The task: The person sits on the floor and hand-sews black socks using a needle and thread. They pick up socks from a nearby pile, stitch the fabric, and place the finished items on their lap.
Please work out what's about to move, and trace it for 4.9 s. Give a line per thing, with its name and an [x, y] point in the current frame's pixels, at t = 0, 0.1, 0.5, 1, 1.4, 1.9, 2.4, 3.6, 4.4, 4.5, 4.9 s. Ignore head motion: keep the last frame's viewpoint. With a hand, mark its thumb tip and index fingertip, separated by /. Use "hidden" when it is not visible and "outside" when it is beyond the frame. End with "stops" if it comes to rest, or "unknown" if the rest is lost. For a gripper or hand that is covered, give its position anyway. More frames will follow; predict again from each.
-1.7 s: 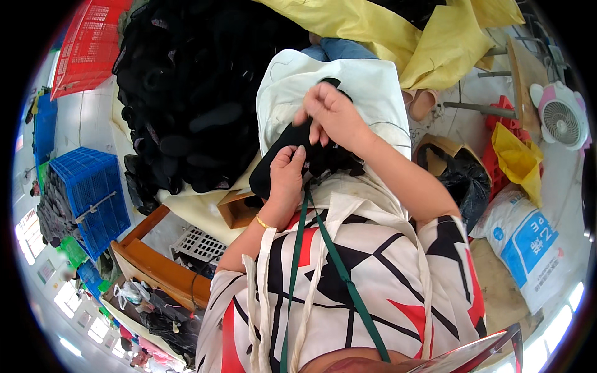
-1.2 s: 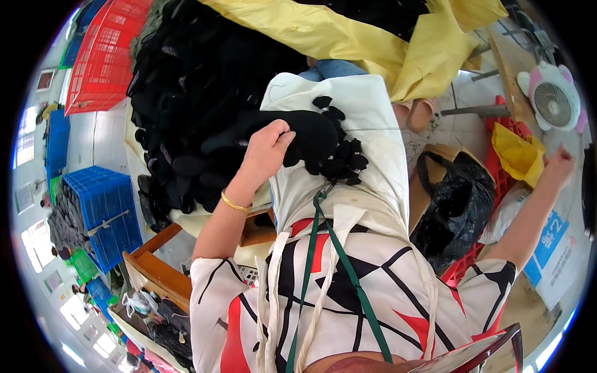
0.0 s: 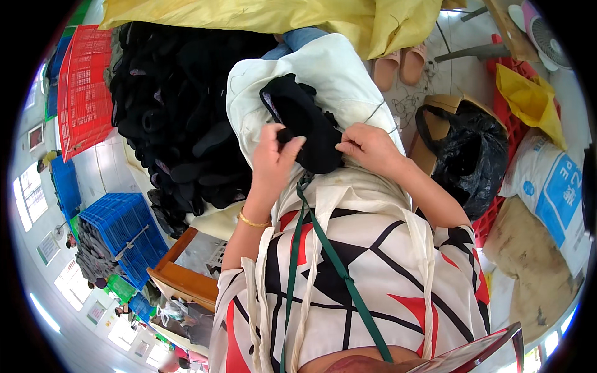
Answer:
black sock-like fabric shoe: [301, 123] [303, 120] [303, 121] [301, 117] [301, 119] [299, 120] [298, 118] [298, 112] [284, 124] [287, 127] [287, 130]
black bow with rhinestone: hidden hidden hidden [311, 145] [306, 144] [307, 142] [309, 141] [329, 140] [306, 137] [310, 146] [306, 147]
needle with black thread: [338, 145] [343, 138] [370, 125] [325, 134] [334, 112] [316, 141] [316, 141] [329, 144] hidden hidden hidden
left hand: [302, 139]/[287, 135] [320, 138]/[303, 131] [316, 149]/[305, 136] [314, 151]/[308, 140] [302, 139]/[305, 139] [298, 138]/[304, 140] [301, 139]/[306, 139] [326, 146]/[324, 142] [307, 147]/[306, 143] [308, 157]/[308, 151] [307, 157]/[307, 151]
right hand: [342, 148]/[351, 144] [347, 143]/[355, 139] [376, 125]/[382, 124] [330, 136]/[330, 127] [338, 115]/[334, 118] [330, 148]/[326, 143] [330, 147]/[325, 143] [331, 151]/[327, 136] [315, 132]/[314, 130] [315, 137]/[315, 137] [315, 143]/[319, 143]

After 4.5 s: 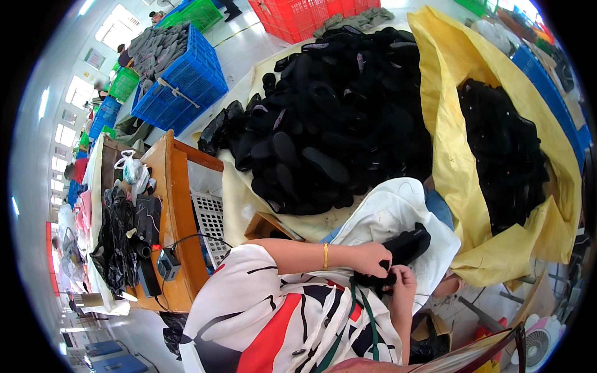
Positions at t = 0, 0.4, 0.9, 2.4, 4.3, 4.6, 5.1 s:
black bow with rhinestone: [388, 270] [386, 268] hidden [383, 260] hidden hidden [373, 271]
needle with black thread: hidden hidden hidden [391, 275] hidden hidden [402, 262]
left hand: [385, 277]/[384, 272] [383, 275]/[383, 271] [387, 276]/[388, 269] [383, 254]/[383, 254] [382, 278]/[384, 271] [379, 277]/[385, 273] [366, 273]/[377, 268]
right hand: [394, 270]/[393, 269] [390, 272]/[390, 274] [398, 268]/[399, 272] [384, 285]/[386, 287] [530, 315]/[531, 319] [426, 268]/[428, 261] [390, 276]/[392, 270]

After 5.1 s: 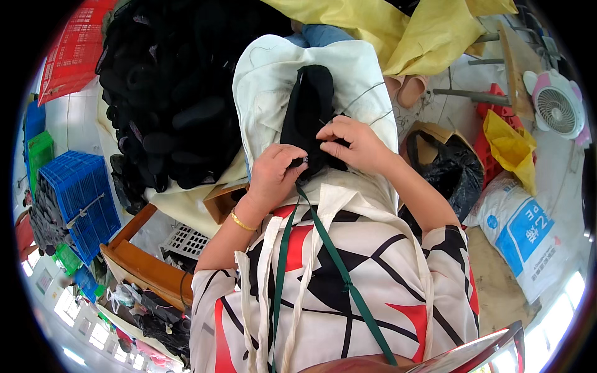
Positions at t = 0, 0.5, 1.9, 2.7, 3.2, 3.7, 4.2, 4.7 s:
black sock-like fabric shoe: [309, 117] [308, 118] [300, 123] [300, 124] [301, 122] [296, 127] [303, 126] [305, 126]
needle with black thread: [323, 122] [328, 135] [304, 158] [303, 158] [292, 157] [299, 112] hidden hidden
left hand: [302, 166]/[303, 154] [308, 166]/[307, 155] [289, 173]/[298, 165] [294, 173]/[299, 166] [298, 175]/[303, 167] [297, 171]/[300, 163] stops
right hand: [326, 147]/[323, 139] [328, 155]/[334, 153] [317, 161]/[313, 156] [315, 160]/[311, 155] [304, 150]/[305, 144] [296, 104]/[296, 111] unknown

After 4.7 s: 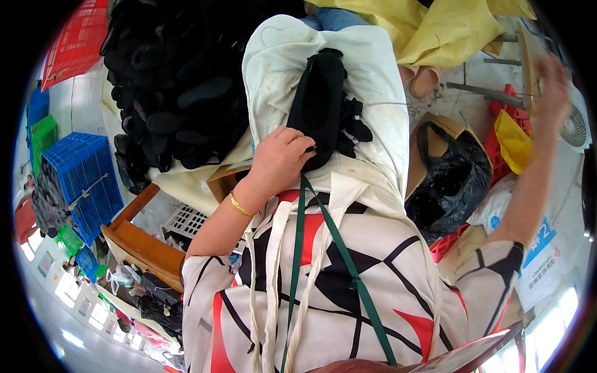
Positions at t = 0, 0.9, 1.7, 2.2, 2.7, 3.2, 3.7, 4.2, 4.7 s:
black sock-like fabric shoe: [316, 110] [315, 108] [313, 107] [314, 106] [314, 106] [305, 104] [314, 109] [313, 110] [312, 105]
needle with black thread: hidden [314, 146] [310, 144] [309, 142] [306, 137] [309, 95] [309, 104] [310, 111] [310, 118]
right hand: [543, 62]/[542, 52] [327, 150]/[325, 147] [319, 153]/[322, 145] [319, 149]/[322, 142] [318, 134]/[318, 131] [311, 83]/[311, 96] unknown

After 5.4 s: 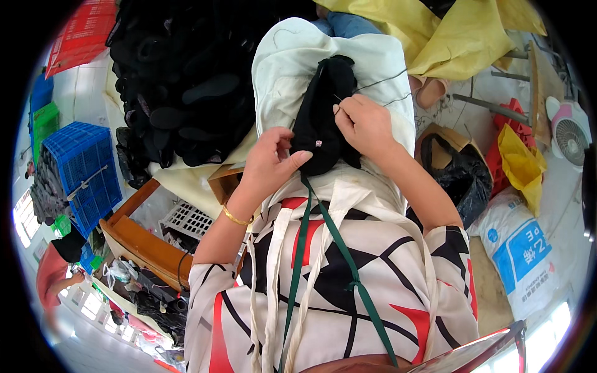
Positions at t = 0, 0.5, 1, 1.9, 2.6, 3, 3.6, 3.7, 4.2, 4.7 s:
black sock-like fabric shoe: [320, 114] [323, 111] [299, 129] [301, 124] [303, 126] [304, 125] [304, 125] [304, 125] [303, 127] [307, 129]
black bow with rhinestone: [318, 144] [305, 119] [289, 89] [291, 93] [292, 99] [290, 92] [287, 93] stops
needle with black thread: [338, 98] [359, 108] [444, 118] [301, 72] [308, 89] [337, 62] [337, 94] [339, 108] [338, 103] [399, 123]
left hand: [304, 150]/[293, 142] [291, 144]/[279, 135] [291, 71]/[300, 66] [287, 101]/[280, 92] [288, 98]/[281, 96] [284, 86]/[285, 95] [282, 84]/[277, 92] [280, 85]/[275, 93] [280, 90]/[273, 89] [308, 92]/[283, 88]
right hand: [339, 108]/[347, 114] [363, 107]/[374, 114] [453, 126]/[460, 133] [302, 99]/[302, 90] [305, 110]/[317, 106] [339, 77]/[348, 77] [352, 72]/[358, 91] [360, 88]/[369, 109] [356, 97]/[350, 102] [397, 125]/[394, 118]

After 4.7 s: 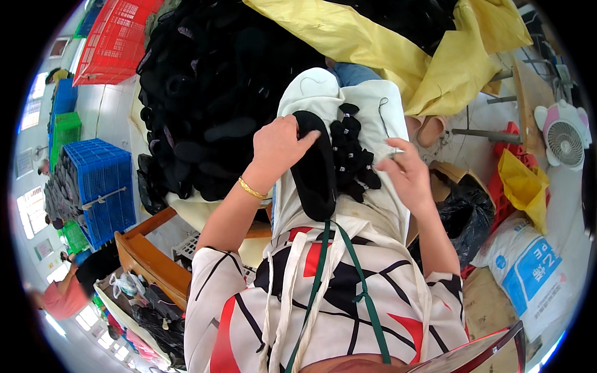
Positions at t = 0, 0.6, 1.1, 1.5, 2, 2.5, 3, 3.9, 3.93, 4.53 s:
needle with black thread: [389, 157] [304, 141] [303, 140] [302, 139] [301, 139] [307, 138] [297, 116] [502, 146] [486, 138] [333, 129]
left hand: [314, 135]/[293, 132] [295, 136]/[290, 138] [295, 135]/[292, 140] [294, 132]/[293, 139] [296, 132]/[295, 137] [294, 131]/[293, 135] [298, 134]/[296, 139] [294, 121]/[286, 131] [290, 121]/[282, 133] [289, 130]/[283, 131]
right hand: [387, 159]/[385, 153] [311, 148]/[314, 148] [310, 145]/[313, 145] [307, 147]/[312, 144] [309, 145]/[313, 144] [307, 141]/[312, 132] [302, 114]/[304, 115] [516, 154]/[515, 148] [496, 145]/[496, 138] [336, 142]/[341, 140]

